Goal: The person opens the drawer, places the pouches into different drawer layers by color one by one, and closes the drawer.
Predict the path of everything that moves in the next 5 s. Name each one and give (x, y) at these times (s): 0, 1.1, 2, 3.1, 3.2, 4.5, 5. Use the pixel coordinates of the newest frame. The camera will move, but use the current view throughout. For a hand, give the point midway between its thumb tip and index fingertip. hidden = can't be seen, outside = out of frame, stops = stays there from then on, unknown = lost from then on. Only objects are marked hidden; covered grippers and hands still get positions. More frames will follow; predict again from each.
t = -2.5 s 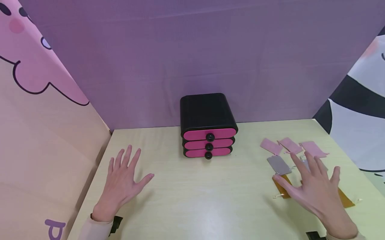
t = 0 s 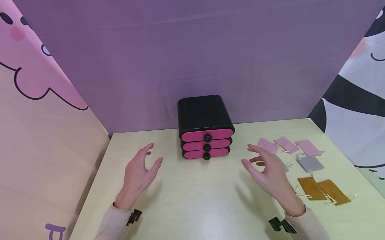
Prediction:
left hand: (166, 150) (182, 140) (193, 131) stops
right hand: (250, 152) (231, 152) (221, 144) (214, 139) (214, 139) (215, 143) (215, 146)

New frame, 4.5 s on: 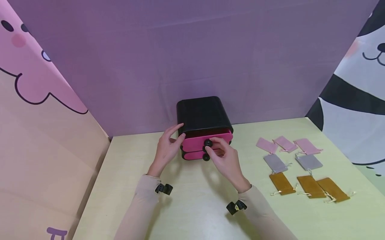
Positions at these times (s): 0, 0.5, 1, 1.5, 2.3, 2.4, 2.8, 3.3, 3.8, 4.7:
right hand: (214, 144) (215, 146) (215, 150) (216, 153) (217, 159) (217, 160) (217, 161) (217, 162) (218, 162) (233, 167)

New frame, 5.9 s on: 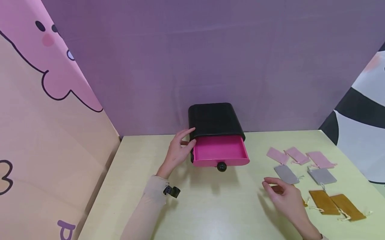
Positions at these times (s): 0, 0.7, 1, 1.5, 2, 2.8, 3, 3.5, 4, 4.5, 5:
mustard drawstring pouch: (301, 199) (301, 199) (301, 199) (293, 196) (292, 196) (291, 197) (290, 194) (289, 189) (285, 184) (281, 177) (277, 172)
right hand: (267, 179) (286, 183) (293, 188) (294, 193) (294, 195) (293, 192) (292, 190) (291, 186) (287, 182) (284, 175) (281, 171)

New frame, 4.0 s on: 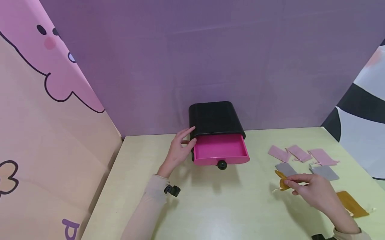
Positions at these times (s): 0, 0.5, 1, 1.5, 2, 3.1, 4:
mustard drawstring pouch: (283, 181) (279, 173) (275, 169) (270, 163) (263, 154) (240, 139) (227, 144)
right hand: (288, 179) (285, 173) (282, 169) (277, 164) (270, 154) (250, 140) (236, 145)

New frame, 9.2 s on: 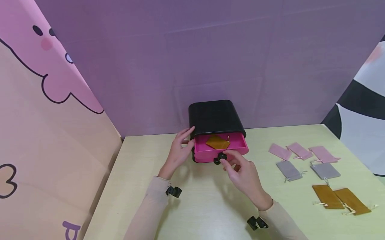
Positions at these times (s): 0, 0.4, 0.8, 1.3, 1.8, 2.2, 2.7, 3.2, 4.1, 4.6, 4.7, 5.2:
right hand: (228, 157) (228, 155) (227, 154) (227, 151) (226, 150) (226, 150) (227, 154) (231, 156) (263, 166) (279, 172) (283, 173) (300, 177)

